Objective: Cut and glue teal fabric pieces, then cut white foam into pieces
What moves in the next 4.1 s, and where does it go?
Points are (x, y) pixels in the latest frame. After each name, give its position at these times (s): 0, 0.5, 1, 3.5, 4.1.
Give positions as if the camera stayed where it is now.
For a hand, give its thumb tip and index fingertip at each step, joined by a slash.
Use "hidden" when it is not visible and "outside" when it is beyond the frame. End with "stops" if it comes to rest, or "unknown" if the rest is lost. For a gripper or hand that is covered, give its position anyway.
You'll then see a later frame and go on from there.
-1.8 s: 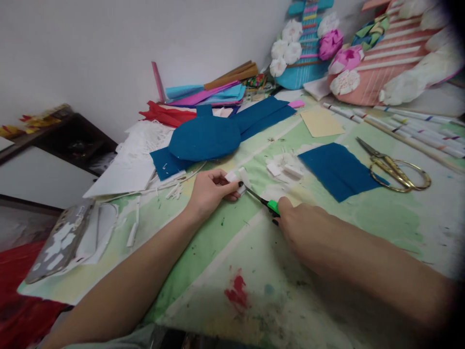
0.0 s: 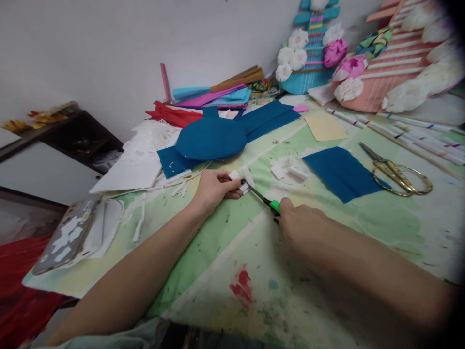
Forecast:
green utility knife: (275, 206) (275, 207) (281, 212) (258, 174) (258, 174)
gold scissors: (395, 172) (395, 172) (395, 172) (394, 139) (297, 201)
small white foam piece: (240, 180) (239, 181) (241, 182) (250, 178) (252, 181)
narrow white foam offcut: (248, 176) (250, 177) (275, 190) stops
left hand: (247, 181)/(241, 183) (246, 181)/(242, 182) (248, 182)/(244, 183) (252, 178)/(251, 171) (257, 184)/(256, 177)
right hand: (282, 223)/(283, 224) (283, 228)/(284, 226) (289, 227)/(290, 230) (380, 148)/(385, 139) (297, 216)/(300, 215)

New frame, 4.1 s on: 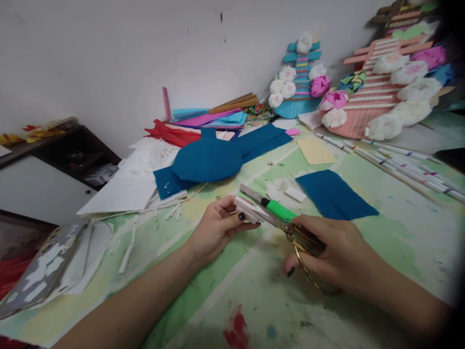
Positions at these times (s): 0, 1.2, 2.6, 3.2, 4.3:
gold scissors: (292, 233) (353, 188) (359, 195) stops
small white foam piece: (247, 209) (245, 214) (253, 222) (258, 229) (257, 232)
left hand: (252, 214)/(251, 205) (255, 217)/(248, 208) (250, 243)/(258, 212) (247, 238)/(258, 217) (246, 235)/(256, 228)
right hand: (293, 247)/(296, 246) (352, 190)/(353, 192) (267, 223)/(249, 221) (268, 228)/(253, 226) (267, 228)/(259, 233)

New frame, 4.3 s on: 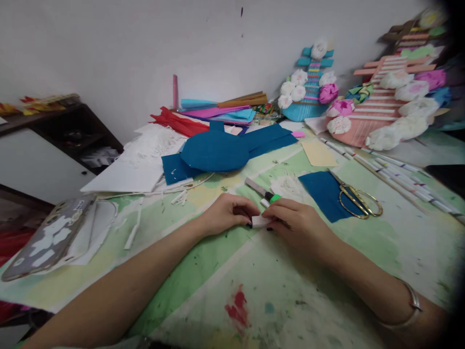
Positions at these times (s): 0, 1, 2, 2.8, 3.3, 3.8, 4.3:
green utility knife: (273, 199) (273, 199) (273, 199) (273, 199) (273, 199) (293, 210) (326, 200)
small white foam piece: (260, 222) (254, 220) (248, 202) stops
teal fabric-covered oval shape: (215, 150) (215, 150) (215, 148) (264, 132) stops
long white foam sheet: hidden hidden hidden hidden hidden (183, 109) (251, 256)
left hand: (251, 223)/(261, 217) (250, 223)/(255, 217) (205, 163)/(201, 161) (252, 136)/(250, 138) (203, 139)/(195, 136) (167, 121)/(168, 121) (227, 215)/(229, 210)
right hand: (271, 217)/(264, 221) (266, 228)/(259, 227) (306, 175)/(304, 173) (307, 177)/(302, 175) (310, 171)/(309, 168) (278, 207)/(292, 207) (308, 182)/(312, 190)

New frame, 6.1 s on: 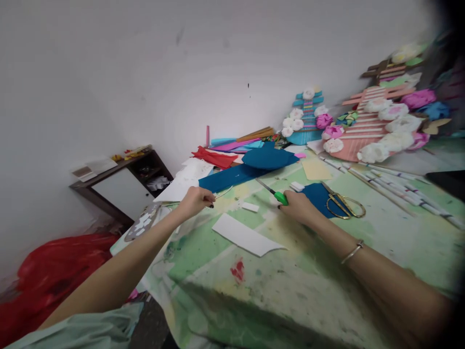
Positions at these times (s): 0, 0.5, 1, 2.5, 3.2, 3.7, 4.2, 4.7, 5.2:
green utility knife: (281, 199) (255, 203) (272, 199) (304, 195) (285, 221) (273, 234) (286, 214) (320, 191) (331, 189)
small white foam piece: (250, 207) (250, 207) (250, 207) (250, 207) (238, 191) (226, 182) (219, 177) (233, 181) (249, 192)
long white foam sheet: (247, 236) (247, 236) (247, 236) (247, 236) (244, 230) (241, 229) (245, 196) (266, 190) (273, 187)
left hand: (210, 203)/(214, 203) (221, 217)/(217, 213) (241, 214)/(236, 208) (244, 208)/(248, 206) (240, 193)/(239, 189) (228, 183)/(227, 179) (218, 175)/(217, 173) (231, 181)/(228, 179) (245, 191)/(243, 191)
right hand: (277, 204)/(280, 199) (253, 209)/(255, 204) (259, 203)/(261, 205) (291, 199)/(289, 201) (271, 230)/(275, 227) (270, 251)/(270, 239) (274, 220)/(275, 221) (295, 185)/(298, 183) (300, 186)/(309, 186)

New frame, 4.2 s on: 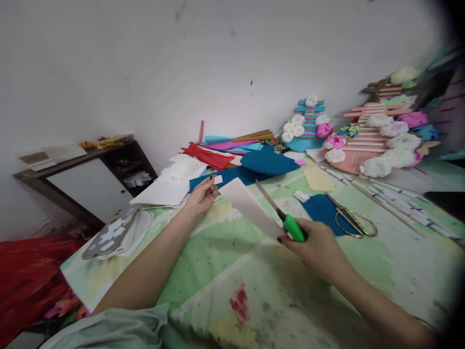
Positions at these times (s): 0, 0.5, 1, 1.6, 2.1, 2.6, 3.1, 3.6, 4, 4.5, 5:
green utility knife: (294, 229) (335, 206) (347, 205) (345, 205) (328, 206) (302, 219) (309, 218) (309, 218) (310, 218) (327, 213) (307, 222)
small white foam piece: (217, 180) (235, 188) (254, 203) (254, 206) (266, 231) (270, 223) (273, 221) (271, 218) (272, 217) (253, 204) (260, 211)
long white foam sheet: (251, 207) (280, 202) (289, 199) (286, 197) (287, 205) (274, 188) (282, 186) (282, 186) (286, 187) (284, 190) (285, 209)
left hand: (216, 178)/(215, 176) (233, 187)/(229, 184) (251, 201)/(246, 200) (256, 206)/(244, 204) (266, 235)/(264, 223) (272, 225)/(266, 214) (274, 227)/(268, 212) (271, 220)/(267, 212) (272, 220)/(268, 209) (259, 209)/(258, 202) (262, 218)/(263, 212)
right hand: (284, 239)/(285, 239) (312, 199)/(312, 195) (316, 200)/(325, 200) (314, 201)/(325, 204) (302, 204)/(311, 202) (281, 224)/(284, 223) (284, 221)/(288, 217) (284, 219)/(287, 216) (285, 217)/(290, 216) (302, 207)/(307, 207) (293, 222)/(291, 215)

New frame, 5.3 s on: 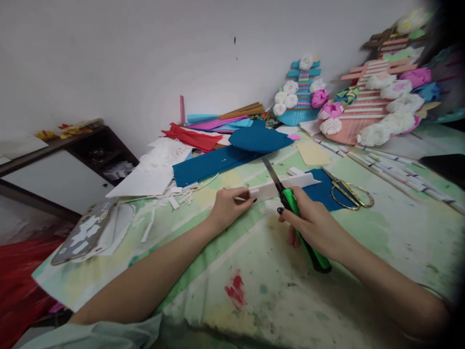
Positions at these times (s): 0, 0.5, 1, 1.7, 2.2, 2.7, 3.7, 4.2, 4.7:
green utility knife: (293, 208) (299, 197) (305, 187) (284, 207) (282, 208) (282, 207) (277, 207) stops

